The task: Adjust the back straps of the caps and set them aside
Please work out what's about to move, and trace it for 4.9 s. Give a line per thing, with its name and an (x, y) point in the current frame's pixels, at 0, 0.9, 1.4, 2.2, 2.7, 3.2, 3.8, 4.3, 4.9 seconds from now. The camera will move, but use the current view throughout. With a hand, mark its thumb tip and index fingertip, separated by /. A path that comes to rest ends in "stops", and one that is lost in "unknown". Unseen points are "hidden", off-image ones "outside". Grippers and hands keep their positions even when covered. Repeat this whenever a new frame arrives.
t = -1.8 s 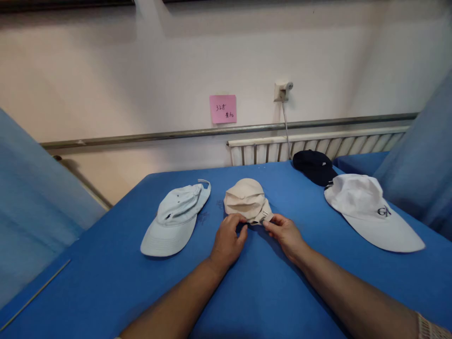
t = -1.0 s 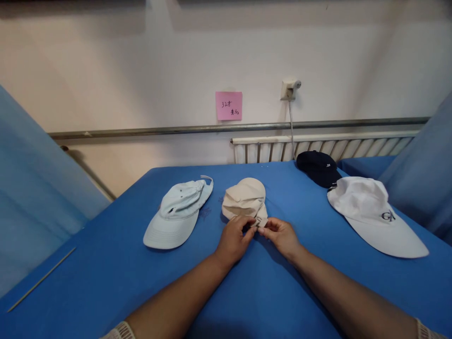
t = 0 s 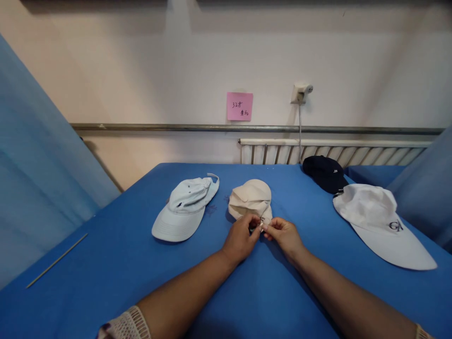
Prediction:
left hand: (262, 229)/(262, 223) (247, 215)/(249, 214) (246, 218)/(248, 222) (253, 224)/(250, 225) (252, 222)/(246, 232) (249, 224)/(252, 221) (248, 224)/(254, 226) (249, 233)/(252, 224) (250, 234)/(252, 230)
right hand: (262, 224)/(268, 229) (258, 214)/(254, 212) (255, 227)/(257, 220) (257, 219)/(261, 228) (253, 223)/(256, 227) (256, 221)/(256, 221) (259, 218)/(256, 223) (259, 222)/(263, 220) (256, 229)/(259, 221)

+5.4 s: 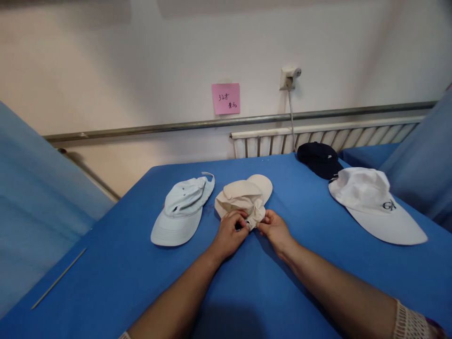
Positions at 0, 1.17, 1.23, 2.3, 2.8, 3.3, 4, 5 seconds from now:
left hand: (248, 227)/(246, 230) (243, 224)/(243, 228) (245, 224)/(244, 227) (243, 224)/(240, 228) (245, 223)/(242, 228) (246, 219)/(245, 222) (245, 222)/(245, 229) (248, 221)/(251, 214)
right hand: (251, 223)/(257, 217) (251, 223)/(255, 216) (251, 223)/(255, 216) (250, 223)/(253, 215) (250, 225)/(252, 214) (253, 220)/(255, 212) (252, 222)/(254, 214) (257, 213)/(260, 213)

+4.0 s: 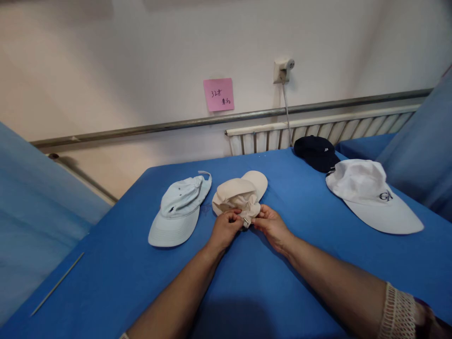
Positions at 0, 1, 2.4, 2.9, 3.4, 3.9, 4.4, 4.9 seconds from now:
left hand: (242, 220)/(243, 226) (245, 218)/(248, 212) (246, 217)/(240, 215) (247, 219)/(245, 219) (249, 225)/(251, 220) (248, 224)/(247, 220) (246, 220)/(244, 219) (242, 220)/(242, 217)
right hand: (249, 220)/(251, 211) (253, 210)/(256, 210) (253, 218)/(249, 220) (250, 220)/(251, 222) (250, 223)/(257, 226) (249, 223)/(256, 225) (252, 219)/(255, 220) (256, 219)/(252, 218)

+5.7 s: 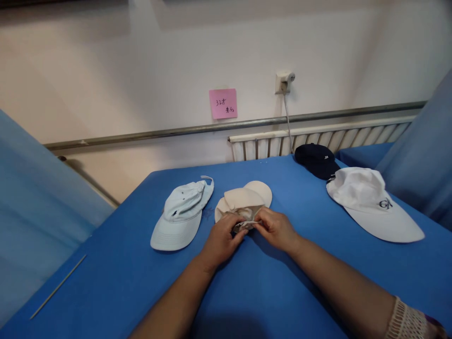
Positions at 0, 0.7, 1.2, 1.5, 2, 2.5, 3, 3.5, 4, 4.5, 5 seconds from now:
beige baseball cap: (244, 202) (247, 202) (250, 202) (251, 204) (253, 206) (252, 207) (252, 206) (250, 209) (254, 212) (252, 213) (252, 215)
left hand: (246, 231)/(247, 223) (246, 233)/(252, 226) (232, 215)/(230, 210) (236, 217)/(234, 215) (250, 225)/(243, 227) (251, 225)/(244, 229) (239, 216)/(233, 221) (240, 217)/(234, 223) (235, 215)/(231, 214) (236, 219)/(229, 214) (231, 213)/(227, 214)
right hand: (256, 224)/(257, 226) (267, 215)/(268, 215) (269, 210)/(272, 209) (277, 214)/(271, 214) (262, 213)/(264, 205) (262, 218)/(262, 215) (271, 205)/(273, 207) (262, 223)/(265, 218) (270, 205)/(274, 214) (264, 217)/(270, 222) (270, 207)/(274, 214)

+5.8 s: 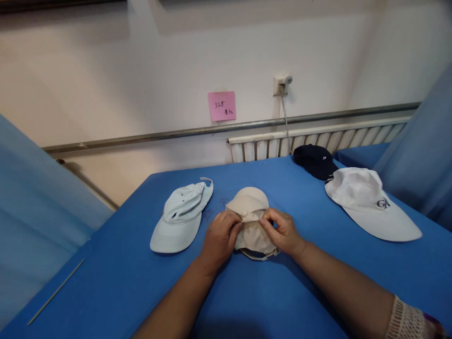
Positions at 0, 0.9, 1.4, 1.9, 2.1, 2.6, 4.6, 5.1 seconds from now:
beige baseball cap: (250, 220) (231, 239) (238, 241) (240, 242) (238, 239) (234, 235) (283, 165) (285, 166)
left hand: (241, 226)/(243, 227) (211, 211)/(208, 211) (219, 237)/(226, 229) unknown
right hand: (261, 222)/(266, 230) (263, 210)/(262, 211) (260, 220)/(261, 216) (262, 219)/(266, 219) (263, 218)/(268, 220) (264, 218)/(271, 220) (301, 172)/(299, 173) unknown

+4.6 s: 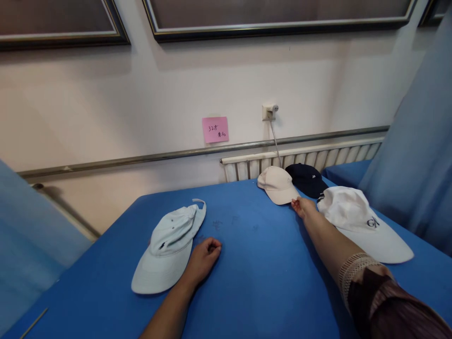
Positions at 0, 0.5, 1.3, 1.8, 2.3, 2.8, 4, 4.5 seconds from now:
light blue baseball cap: (169, 245) (169, 245) (170, 237) (241, 272) (246, 244) (247, 241) (246, 239) (245, 236)
left hand: (222, 247)/(222, 249) (217, 246)/(218, 242) (164, 237)/(167, 229) (209, 238)/(215, 232) (230, 210)/(234, 202) (230, 247)/(229, 238) (230, 256)/(235, 253) (251, 279)/(251, 273)

